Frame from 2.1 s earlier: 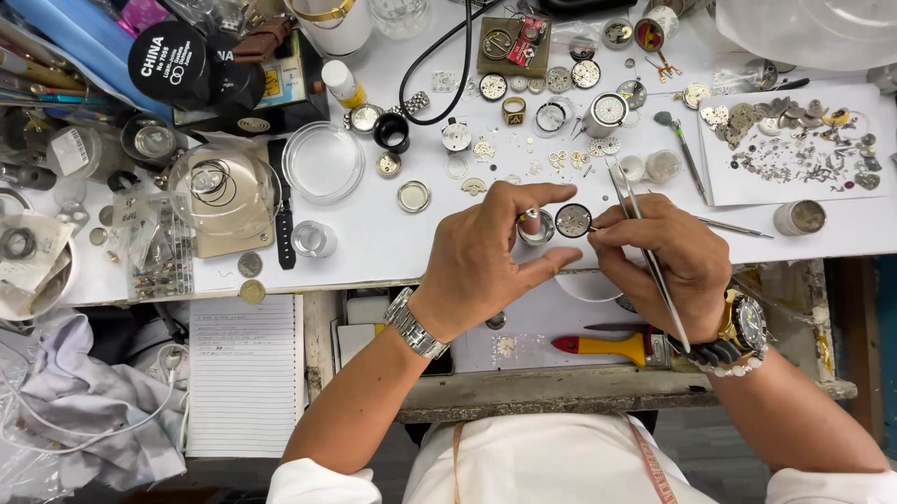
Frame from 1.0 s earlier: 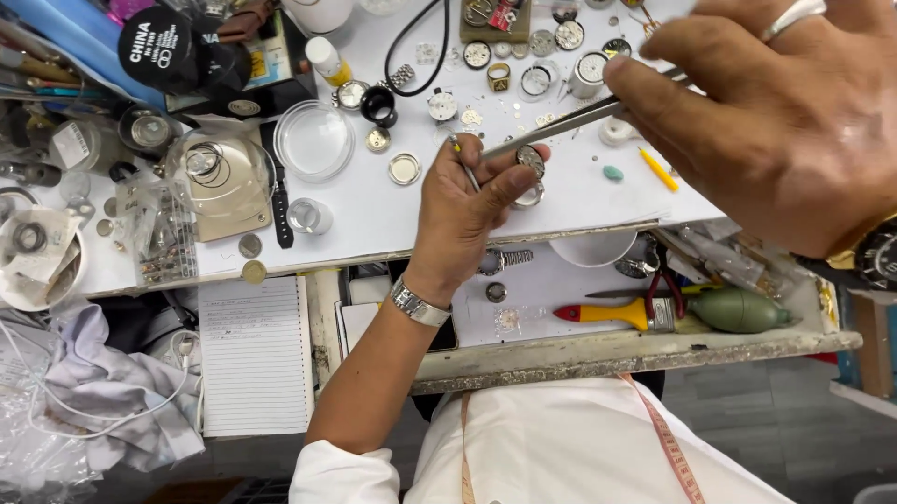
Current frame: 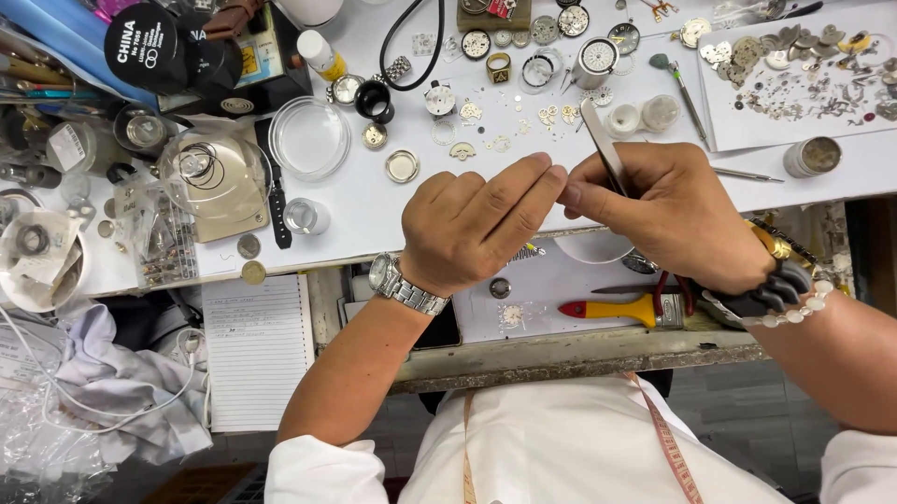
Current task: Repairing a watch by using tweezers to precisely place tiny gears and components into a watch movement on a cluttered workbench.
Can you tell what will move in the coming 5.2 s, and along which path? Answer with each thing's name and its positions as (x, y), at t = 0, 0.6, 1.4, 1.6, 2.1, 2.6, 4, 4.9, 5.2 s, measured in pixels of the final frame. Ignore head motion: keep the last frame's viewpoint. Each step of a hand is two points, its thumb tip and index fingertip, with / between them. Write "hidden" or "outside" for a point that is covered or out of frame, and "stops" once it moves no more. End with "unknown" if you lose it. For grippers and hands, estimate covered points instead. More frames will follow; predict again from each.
steel tweezers: (605, 151) (541, 207) (760, 200) (784, 196) (738, 223) (629, 365) (571, 213) (599, 225) (607, 201)
round watch movement in black ring: (521, 175) (520, 189) (520, 177) (527, 182) (478, 177) stops
round watch movement in black ring: (598, 56) (598, 56) (598, 56) (598, 56) (598, 56) (598, 56) (558, 197) (568, 190) (560, 202)
cylindrical metal movement holder: (591, 70) (591, 70) (591, 70) (591, 70) (591, 70) (591, 70) (551, 206) stops
small screwdriver with yellow band: (528, 249) (482, 221) (458, 204) (495, 196) (494, 189) (603, 314) hidden hidden hidden
left hand: (543, 176)/(559, 166) (537, 218)/(478, 106) (519, 216)/(483, 198) (536, 213)/(496, 180) (550, 208)/(485, 126) (580, 315)/(603, 306) (489, 212)/(441, 162) (565, 231)/(517, 159) (570, 229)/(517, 156)
right hand: (565, 183)/(569, 201) (563, 193)/(550, 181) (786, 182)/(711, 183) (768, 189)/(729, 176) (721, 209)/(713, 188) (582, 334)/(581, 308) (557, 220)/(555, 170) (598, 188)/(600, 184) (601, 202)/(594, 198)

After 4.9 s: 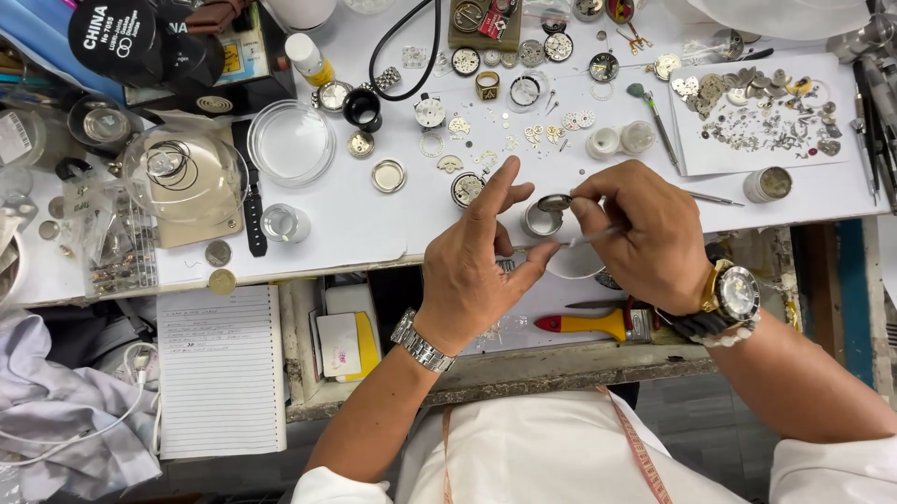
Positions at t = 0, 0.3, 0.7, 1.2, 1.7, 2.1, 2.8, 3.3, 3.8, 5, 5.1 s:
steel tweezers: (582, 238) (589, 215) (584, 227) (579, 232) (589, 218) (584, 215) (582, 231) (589, 251) (581, 240) (574, 214) (573, 216)
round watch movement in black ring: (554, 203) (544, 215) (544, 217) (544, 215) (545, 215) (543, 214) (541, 214) stops
left hand: (550, 243)/(509, 170) (555, 242)/(510, 168) (555, 236)/(514, 164) (554, 236)/(513, 161) (536, 231)/(505, 156) (535, 230)/(505, 158) (539, 230)/(504, 160) (547, 233)/(508, 167) stops
right hand: (582, 202)/(583, 199) (583, 216)/(576, 212) (590, 227)/(573, 217) (593, 235)/(575, 222) (575, 220)/(574, 218) (570, 221)/(574, 221) (580, 229)/(569, 222) (569, 227)/(569, 232) (583, 234)/(572, 235) (578, 225)/(573, 231) (575, 225)/(571, 231)

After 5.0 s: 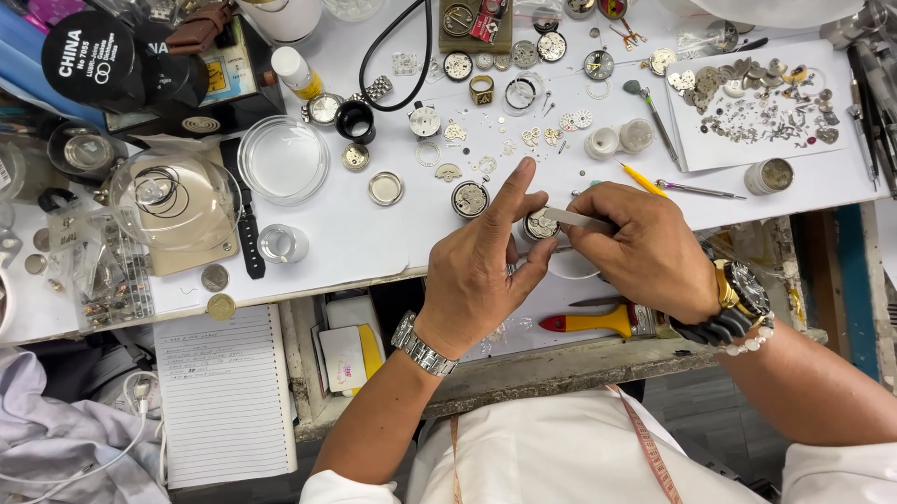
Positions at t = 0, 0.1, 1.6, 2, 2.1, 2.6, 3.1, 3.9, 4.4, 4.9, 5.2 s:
steel tweezers: (577, 220) (576, 222) (698, 235) (680, 242) (687, 247) (848, 154) (789, 184) (722, 195) stops
round watch movement in black ring: (541, 223) (540, 225) (561, 217) (558, 217) (560, 216) (565, 209) (569, 209) (562, 209) stops
cylindrical metal movement holder: (535, 231) (534, 233) (553, 225) (551, 225) (553, 224) (560, 217) (563, 217) (556, 216) stops
small screwdriver with purple band: (699, 190) (699, 190) (699, 190) (699, 190) (699, 190) (699, 190) (699, 190) (699, 190) (676, 177) (748, 131) (635, 200)
left hand: (552, 237)/(526, 175) (552, 237)/(524, 174) (564, 237)/(534, 156) (564, 232)/(535, 163) (566, 231)/(535, 163) (564, 232)/(539, 152) (570, 229)/(551, 148) (568, 227)/(538, 163) (560, 231)/(536, 166) (565, 229)/(532, 162) (569, 227)/(529, 163)
right hand: (582, 230)/(577, 237) (579, 231)/(575, 237) (660, 236)/(660, 208) (637, 238)/(626, 221) (647, 239)/(636, 226) (834, 193)/(808, 149) (761, 193)/(770, 174) (734, 211)/(730, 197) (683, 169)/(682, 163) (743, 121)/(754, 112) (628, 201)/(682, 161)

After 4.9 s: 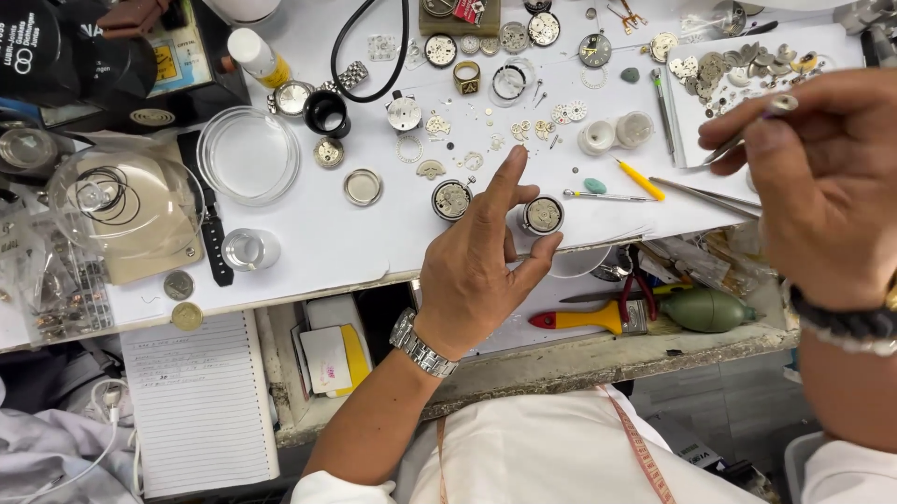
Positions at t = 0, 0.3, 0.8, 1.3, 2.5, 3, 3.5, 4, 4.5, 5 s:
small screwdriver with purple band: (750, 130) (625, 207) (595, 207) (589, 207) (574, 208) (574, 209) (569, 211) (572, 212) (579, 208) (675, 160)
right hand: (745, 120)/(758, 111) (618, 208)/(678, 171) (590, 214)/(635, 180) (586, 214)/(624, 179) (591, 205)/(601, 182) (593, 204)/(600, 180) (587, 203)/(603, 182) (583, 208)/(604, 187) (601, 202)/(616, 174) (673, 157)/(681, 149)

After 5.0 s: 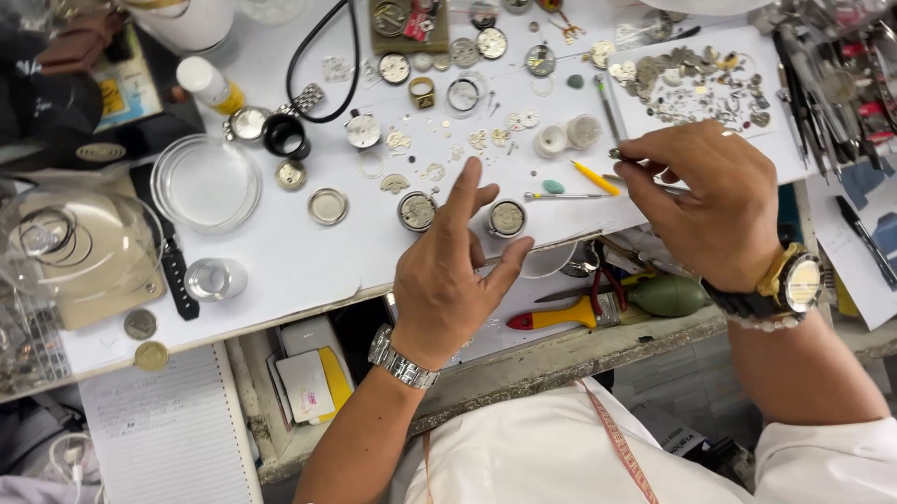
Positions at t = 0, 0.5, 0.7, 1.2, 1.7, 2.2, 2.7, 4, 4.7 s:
steel tweezers: (670, 188) (665, 185) (722, 196) (664, 298) (638, 287) (619, 286) (617, 292) (606, 296) (589, 304)
small screwdriver with purple band: (624, 155) (632, 178) stops
left hand: (525, 235)/(470, 175) (517, 236)/(480, 172) (522, 232)/(481, 172) (528, 229)/(484, 176) (529, 229)/(485, 180) (526, 228)/(486, 184) (525, 227)/(490, 182) (518, 229)/(478, 172) (517, 231)/(480, 175)
right hand: (622, 153)/(628, 145) (685, 193)/(690, 183) (712, 197)/(709, 190) (607, 276)/(617, 264) (585, 268)/(578, 251) (572, 269)/(568, 252) (571, 272)/(566, 258) (562, 277)/(563, 264) (557, 278)/(551, 270)

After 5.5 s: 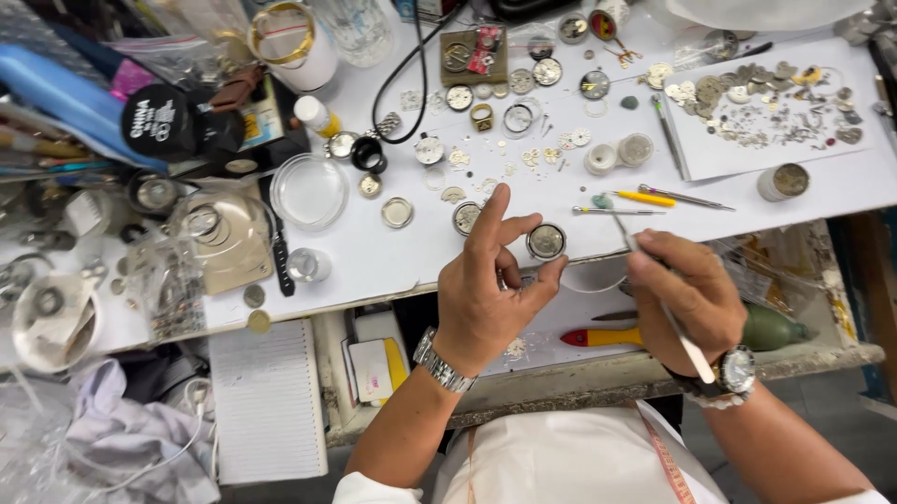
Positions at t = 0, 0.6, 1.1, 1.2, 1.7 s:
round watch movement in black ring: (545, 241) (428, 183) (592, 88) (588, 89) (583, 98)
cylindrical metal movement holder: (541, 248) (428, 193) (585, 98) (581, 99) (578, 113)
left hand: (556, 259)/(498, 200) (445, 201)/(379, 123) (593, 113)/(609, 1) (589, 115)/(604, 4) (563, 146)/(526, 26)

